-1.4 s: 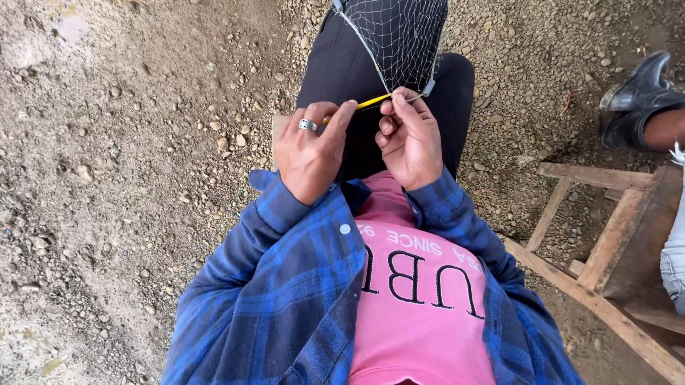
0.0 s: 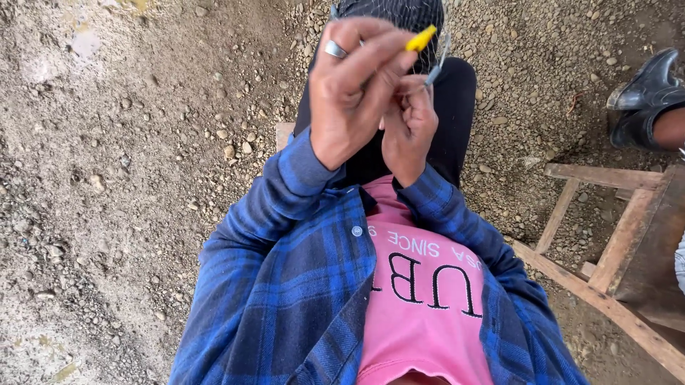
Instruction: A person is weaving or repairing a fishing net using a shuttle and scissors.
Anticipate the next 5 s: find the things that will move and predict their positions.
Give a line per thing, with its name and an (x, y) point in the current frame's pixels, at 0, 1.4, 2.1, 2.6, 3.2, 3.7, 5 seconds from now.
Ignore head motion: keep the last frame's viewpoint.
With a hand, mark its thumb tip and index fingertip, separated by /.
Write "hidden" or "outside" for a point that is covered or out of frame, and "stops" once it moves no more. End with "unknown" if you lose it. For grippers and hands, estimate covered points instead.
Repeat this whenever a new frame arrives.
yellow netting shuttle: (405, 49) (324, 55) (312, 66) (365, 136) (331, 177) (351, 187) (351, 115)
white mesh fishing net: (405, 19) (391, 39) (388, 41) (388, 42) (389, 43) (388, 47) (392, 48)
left hand: (409, 54)/(408, 35) (360, 63)/(358, 81) (343, 65)/(348, 83) (397, 148)/(410, 156) (330, 174)/(332, 147) (368, 183)/(375, 163) (384, 88)/(389, 91)
right hand: (387, 91)/(386, 100) (383, 94)/(383, 91) (385, 93)/(383, 92) (383, 95)/(383, 95) (379, 98)/(378, 95) (378, 104)/(373, 102) (390, 106)/(392, 104)

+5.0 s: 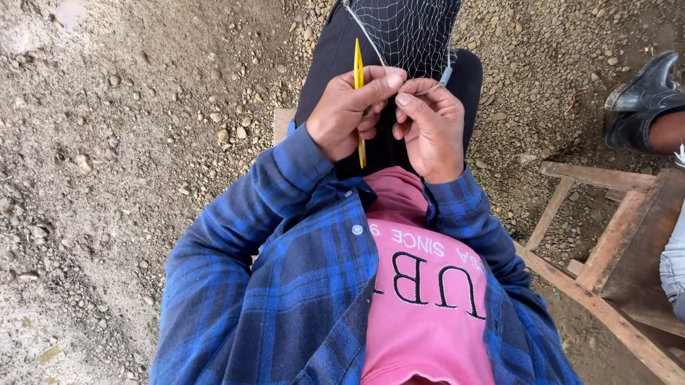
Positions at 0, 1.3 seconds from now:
left hand: (396, 77)/(400, 80) (365, 104)/(377, 91)

